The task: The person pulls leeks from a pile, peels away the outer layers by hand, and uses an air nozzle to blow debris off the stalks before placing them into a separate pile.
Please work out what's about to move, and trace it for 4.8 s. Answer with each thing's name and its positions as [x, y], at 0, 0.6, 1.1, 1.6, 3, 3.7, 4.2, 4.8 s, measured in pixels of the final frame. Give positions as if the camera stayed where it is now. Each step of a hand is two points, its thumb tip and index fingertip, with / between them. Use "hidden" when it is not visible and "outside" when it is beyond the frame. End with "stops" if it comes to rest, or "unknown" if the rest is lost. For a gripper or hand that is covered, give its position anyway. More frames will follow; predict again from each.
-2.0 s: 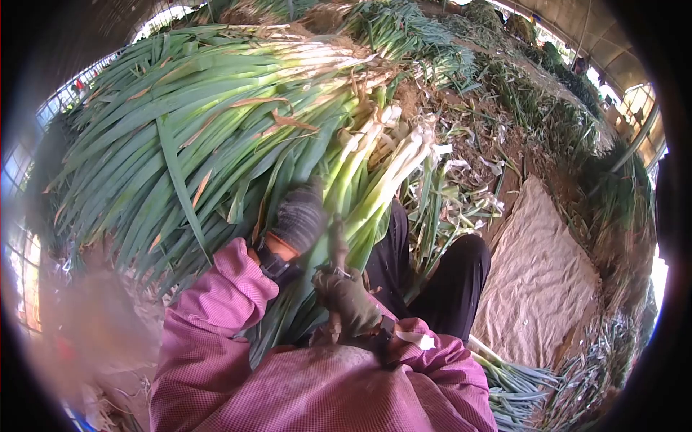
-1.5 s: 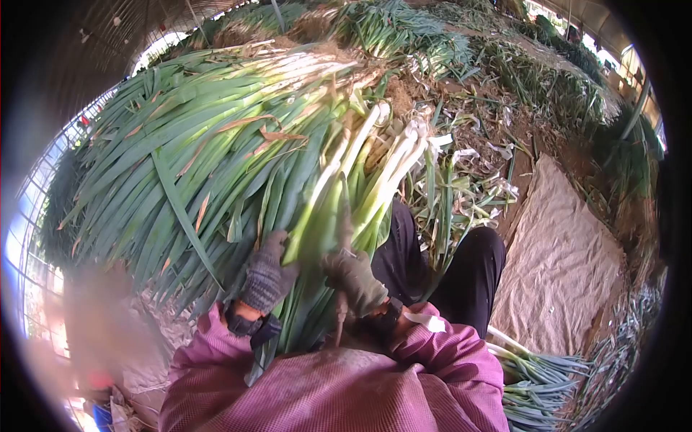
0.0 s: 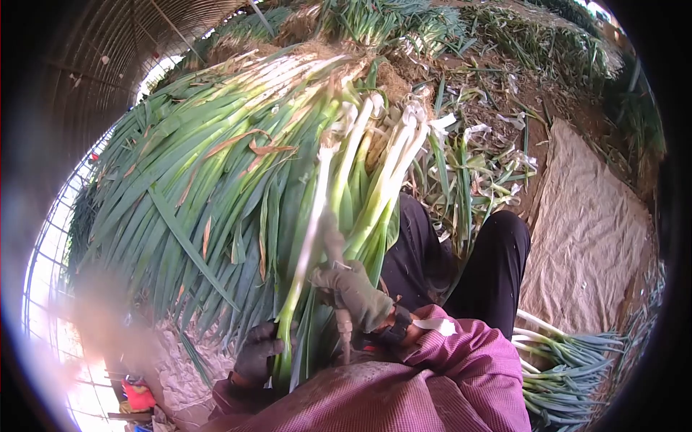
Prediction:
air nozzle: [335, 251] [386, 213] [358, 227] [357, 225] [363, 226] [349, 240] [344, 245] [361, 221]
thick leek: hidden hidden [300, 139] [312, 153] [332, 153] [335, 173] [335, 177] [348, 181]
left hand: [281, 345]/[293, 326] [343, 162]/[329, 148] [291, 158]/[288, 157] [322, 214]/[317, 209] [311, 171]/[300, 162] [328, 208]/[311, 178] [326, 207]/[312, 177] [325, 216]/[319, 191]
right hand: [315, 273]/[317, 278] [361, 237]/[361, 236] [337, 254]/[341, 257] [333, 250]/[338, 251] [341, 250]/[345, 250] [328, 267]/[328, 263] [324, 270]/[327, 270] [337, 245]/[340, 245]

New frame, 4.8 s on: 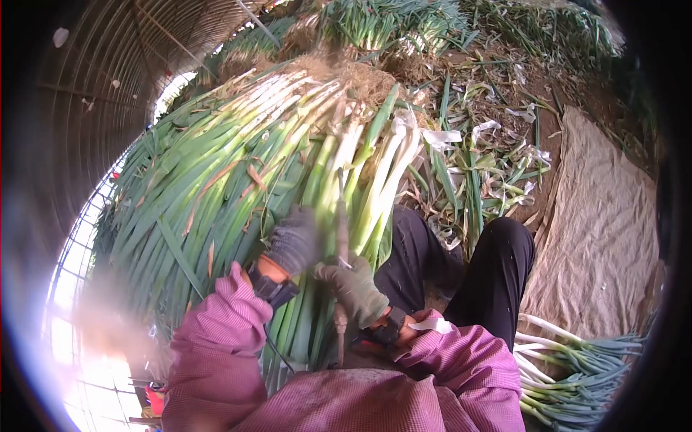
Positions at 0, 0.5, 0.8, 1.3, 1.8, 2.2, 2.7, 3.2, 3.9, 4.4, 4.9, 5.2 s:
air nozzle: [343, 243] [348, 237] [347, 225] [337, 252] [362, 231] [363, 227] [351, 237] [347, 237] [340, 245] [341, 249] [324, 269] [332, 258]
thick leek: [327, 205] [305, 246] [300, 252] [280, 228] [304, 264] [324, 233] [336, 214] stops
thick leek: [313, 189] [313, 189] [313, 189] [313, 189] [313, 189] [313, 189] [313, 189] [313, 189] [320, 184] [310, 206] [296, 231] [294, 250]
left hand: [315, 236]/[307, 213] [309, 295]/[294, 260] [306, 299]/[289, 272] [295, 259]/[285, 237] [308, 305]/[299, 277] [325, 289]/[317, 262] [284, 251]/[277, 233] [298, 326]/[288, 310] [319, 200]/[305, 193] [312, 231]/[295, 224] [284, 268]/[283, 265] [288, 304]/[288, 300]
right hand: [318, 268]/[323, 267] [324, 259]/[327, 258] [328, 249]/[332, 253] [312, 280]/[317, 274] [338, 253]/[339, 252] [336, 252]/[338, 250] [326, 262]/[335, 262] [323, 263]/[328, 264] [321, 270]/[325, 274] [316, 270]/[320, 271] [303, 293]/[310, 291] [308, 283]/[316, 280]

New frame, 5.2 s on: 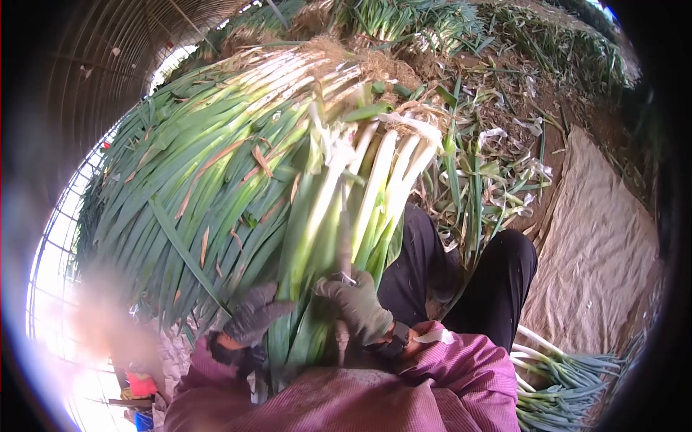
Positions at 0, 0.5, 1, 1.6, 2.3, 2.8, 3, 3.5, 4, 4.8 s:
air nozzle: [345, 257] [354, 241] [350, 246] [329, 274] [352, 243] [360, 243] [375, 232] [375, 230] [397, 226] [409, 217]
thick leek: [305, 246] [304, 283] [309, 257] [287, 248] [306, 277] [297, 242] [323, 221] [329, 244] [337, 240] [354, 206]
left hand: [293, 304]/[292, 298] [286, 345]/[276, 333] [312, 283]/[312, 273] [283, 243]/[296, 251] [312, 308]/[304, 300] [308, 264]/[305, 272] [337, 247]/[332, 247] [338, 267]/[336, 274] [348, 256]/[346, 264] [348, 217]/[346, 197]
right hand: [318, 283]/[325, 280] [331, 264]/[338, 266] [327, 272]/[330, 273] [312, 304]/[320, 297] [330, 272]/[335, 272] [333, 273]/[338, 267] [346, 262]/[348, 256] [351, 255]/[351, 252] [367, 253]/[365, 251] [376, 243]/[378, 249]

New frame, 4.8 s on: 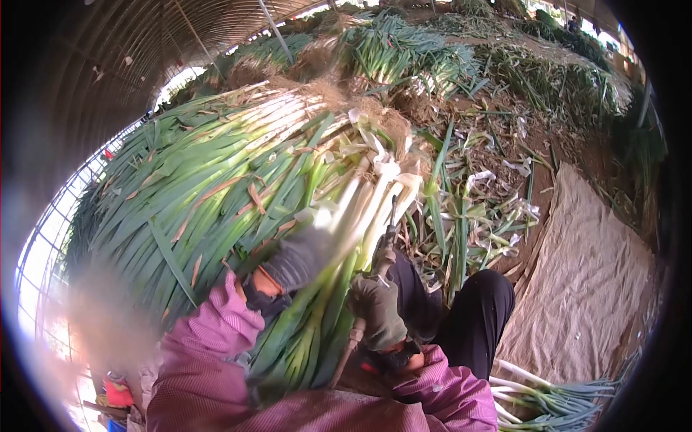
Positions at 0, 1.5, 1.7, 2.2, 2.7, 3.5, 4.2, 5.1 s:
air nozzle: [385, 259] [361, 271] [346, 277] [325, 301] [309, 319] [300, 330] [313, 321] [316, 294]
thick leek: [337, 246] [319, 240] [319, 240] [319, 240] [319, 240] [319, 240] [319, 240] hidden
leek with roots: hidden hidden [272, 155] [317, 213] [306, 228] [305, 244] [305, 251] [281, 317]
leek with roots: hidden hidden hidden [303, 204] [310, 218] stops
left hand: [331, 256]/[330, 238] [336, 96]/[319, 95] [259, 155]/[255, 147] [313, 227]/[311, 219] [277, 231]/[275, 208] [298, 277]/[286, 258] [303, 279]/[292, 251] [272, 363]/[281, 355]
right hand: [354, 282]/[356, 287] [333, 298]/[335, 298] [323, 305]/[323, 304] [303, 327]/[306, 325] [289, 344]/[297, 338] [283, 362]/[291, 351] [291, 348]/[300, 339] [296, 318]/[300, 313]

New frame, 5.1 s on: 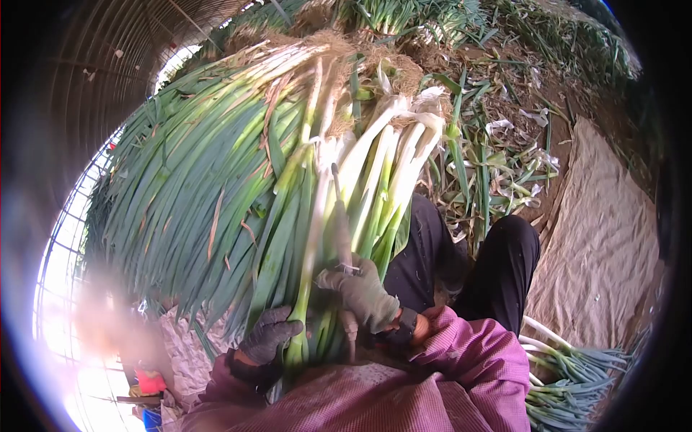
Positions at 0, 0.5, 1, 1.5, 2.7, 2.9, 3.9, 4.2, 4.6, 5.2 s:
air nozzle: [343, 246] [333, 265] [376, 233] [413, 217] [341, 266] [345, 268] [344, 261] [348, 267] [318, 264] [328, 214]
leek with roots: [306, 275] [294, 280] [345, 243] [360, 184] hidden hidden hidden hidden hidden hidden
leek with roots: [332, 156] [332, 156] [332, 156] [332, 156] [320, 182] [321, 188] [328, 219] [317, 231] [302, 231] [305, 218]
left hand: [299, 328]/[309, 318] [287, 319]/[303, 311] [355, 329]/[344, 305] [313, 203]/[293, 182] [301, 205]/[298, 202] [310, 86]/[317, 89] [330, 241]/[323, 221] [337, 241]/[325, 217] [331, 243]/[321, 230] [335, 241]/[325, 231]
right hand: [323, 275]/[327, 269] [315, 294]/[318, 289] [350, 259]/[353, 257] [379, 236]/[377, 242] [324, 301]/[328, 300] [327, 295]/[329, 295] [324, 298]/[332, 296] [327, 300]/[327, 298] [307, 290]/[311, 295] [317, 204]/[312, 214]

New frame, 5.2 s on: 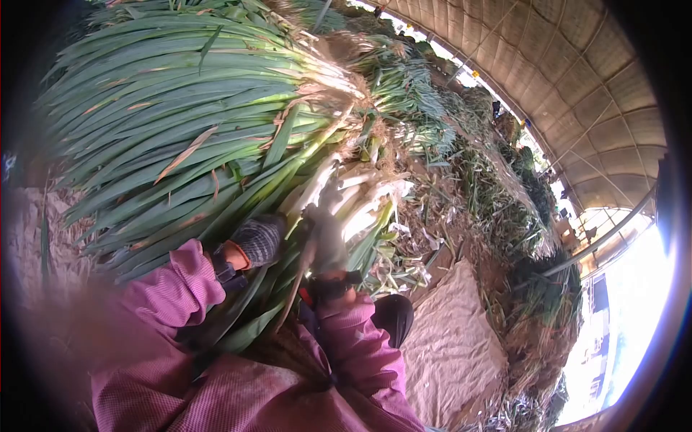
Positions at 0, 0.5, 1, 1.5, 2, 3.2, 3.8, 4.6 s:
air nozzle: [320, 225] [316, 248] [340, 251] [355, 245] [345, 245] [321, 251] [323, 260] [305, 242]
leek with roots: [294, 214] [303, 209] [306, 232] [312, 241] [311, 237] hidden hidden hidden
slender leek: [304, 154] [304, 154] [304, 154] [304, 154] [304, 154] [296, 167] [300, 212] [240, 262]
left hand: [283, 243]/[277, 229] [304, 207]/[293, 206] [281, 254]/[283, 232] [281, 271]/[282, 246] [282, 249]/[277, 249] [288, 190]/[286, 166] [287, 238]/[294, 212] [222, 307]/[226, 286]
right hand: [318, 212]/[304, 215] [299, 266]/[299, 278] [318, 263]/[315, 263] [333, 256]/[328, 254] [326, 266]/[323, 266] [306, 277]/[301, 277] [300, 277]/[298, 274] [284, 264]/[283, 268]

